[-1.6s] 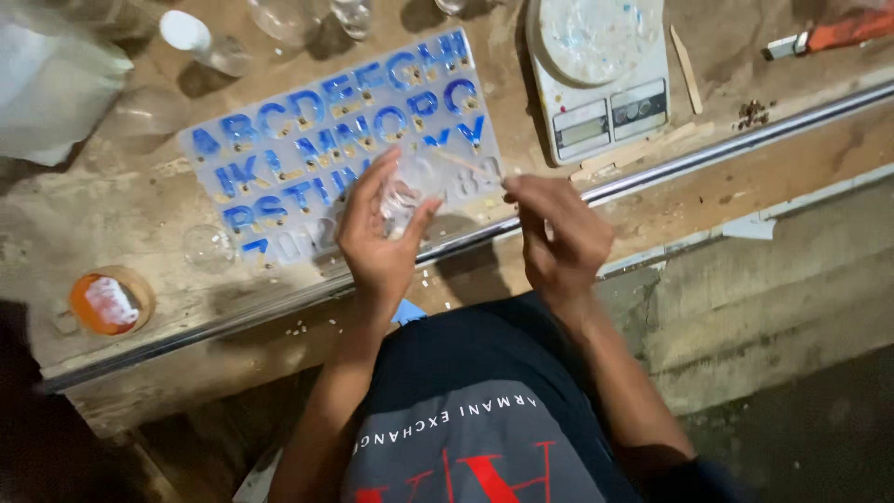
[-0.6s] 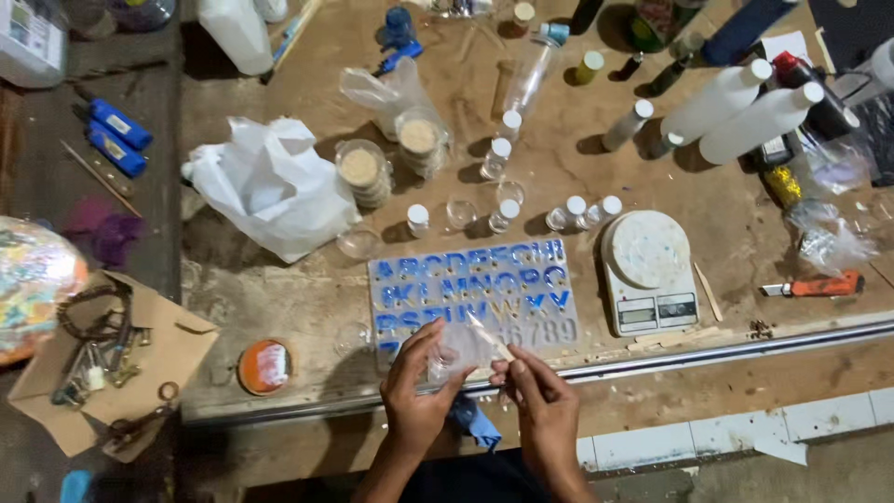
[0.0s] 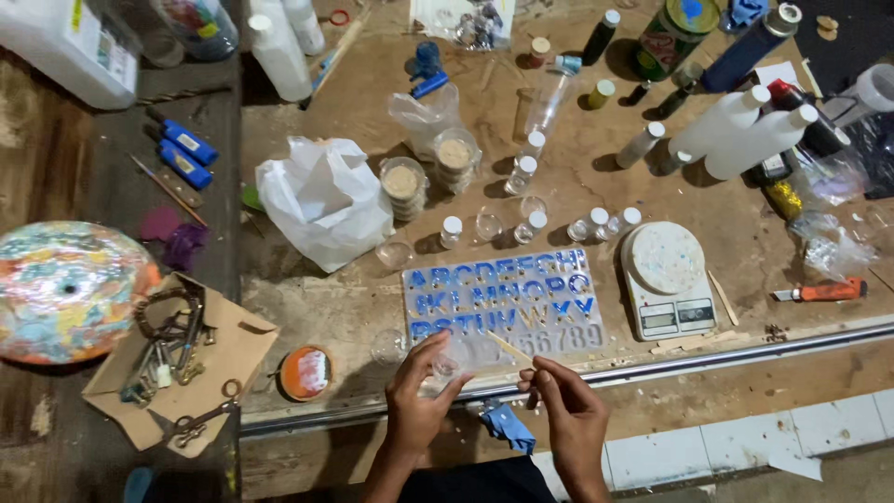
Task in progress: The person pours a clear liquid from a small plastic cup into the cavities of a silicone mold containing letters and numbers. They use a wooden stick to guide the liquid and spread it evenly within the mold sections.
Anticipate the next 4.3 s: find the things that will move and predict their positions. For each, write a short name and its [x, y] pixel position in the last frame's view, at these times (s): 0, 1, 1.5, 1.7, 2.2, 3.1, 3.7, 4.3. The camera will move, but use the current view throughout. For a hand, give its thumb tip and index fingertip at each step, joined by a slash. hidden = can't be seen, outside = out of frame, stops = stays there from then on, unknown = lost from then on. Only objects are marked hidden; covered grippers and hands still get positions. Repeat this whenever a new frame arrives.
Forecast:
small clear plastic cup: [450, 361] [431, 364] [447, 359] stops
wooden stick: [508, 349] [521, 355] [506, 353] [504, 353] [505, 353] [505, 355] [500, 356] [491, 361]
left hand: [470, 376]/[448, 341] [432, 379]/[436, 352] [442, 379]/[452, 347] stops
right hand: [543, 374]/[535, 359] [544, 364]/[536, 357] [532, 365]/[521, 357] [530, 366]/[521, 358] [529, 365]/[519, 357] [528, 366]/[518, 358] [522, 367]/[512, 360] [500, 375]/[495, 360]

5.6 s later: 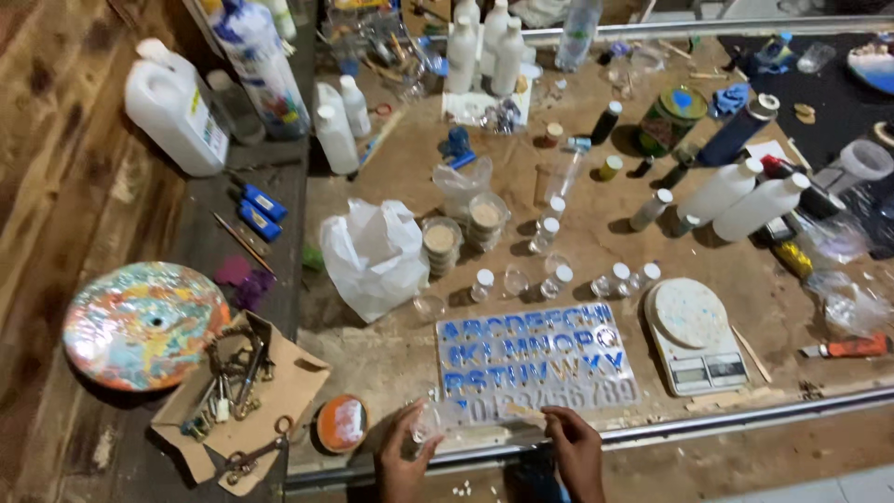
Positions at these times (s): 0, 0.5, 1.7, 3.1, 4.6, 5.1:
small clear plastic cup: [425, 422] [422, 382] [445, 338] [448, 337] [450, 336] [454, 339]
wooden stick: [525, 409] [539, 380] stops
left hand: [439, 434]/[422, 409] [432, 394]/[418, 367] [439, 352]/[444, 328] [448, 353]/[450, 328] [449, 352]/[451, 330] [453, 352]/[455, 334]
right hand: [550, 418]/[541, 413] [560, 394]/[551, 386] [559, 402]/[550, 382] stops

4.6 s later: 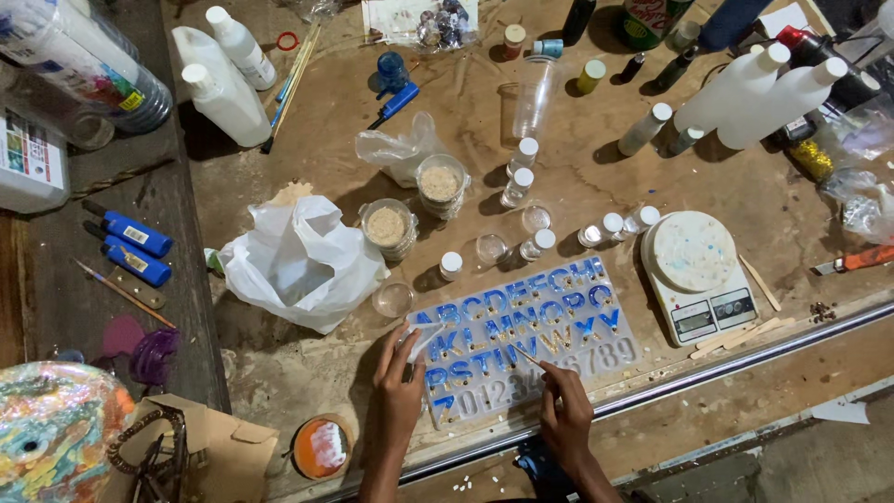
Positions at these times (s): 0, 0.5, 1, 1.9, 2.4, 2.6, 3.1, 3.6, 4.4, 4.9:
small clear plastic cup: [420, 340] [426, 342] [434, 336] [434, 329] [433, 321] [430, 323] [426, 326] [434, 321] [424, 332] [421, 333]
left hand: [422, 356]/[420, 333] [426, 356]/[426, 338] [435, 352]/[435, 330] [431, 344]/[432, 321] [430, 339]/[431, 314] [429, 339]/[428, 317] [422, 344]/[422, 319] [434, 340]/[432, 318] [426, 351]/[422, 324] [422, 350]/[417, 325]

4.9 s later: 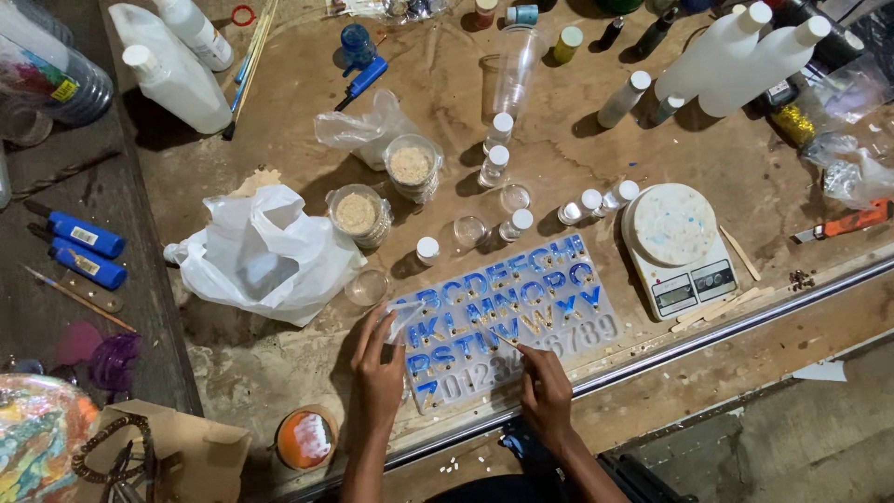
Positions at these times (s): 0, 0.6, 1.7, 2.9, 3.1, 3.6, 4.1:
small clear plastic cup: [400, 320] [401, 320] [403, 323] [398, 326] [397, 326] [388, 333] [383, 369]
wooden stick: [508, 341] [509, 342] [468, 331] [445, 312] [446, 311] [451, 304] [442, 300]
left hand: [401, 336]/[395, 313] [400, 333]/[398, 315] [402, 336]/[400, 316] [398, 341]/[390, 321] [397, 340]/[385, 320] [392, 349]/[378, 328] [397, 382]/[371, 361]
right hand: [531, 367]/[519, 348] [530, 369]/[519, 348] [486, 357]/[481, 337] [468, 327]/[462, 313] [467, 321]/[460, 310] [468, 305]/[459, 307] [457, 303]/[456, 307]

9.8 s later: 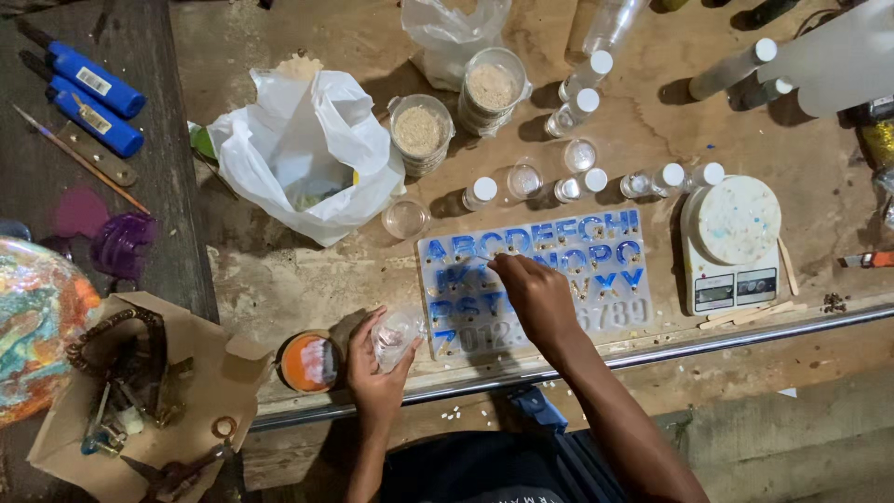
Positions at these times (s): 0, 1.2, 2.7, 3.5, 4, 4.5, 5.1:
wooden stick: [479, 260] [478, 261] [472, 247] [460, 250] [460, 261] [463, 266] [469, 260]
right hand: [492, 269]/[494, 271] [490, 269]/[496, 272] [479, 255]/[486, 256] [466, 258]/[477, 264] [470, 268]/[479, 277] [471, 276]/[480, 283] [487, 268]/[488, 269]

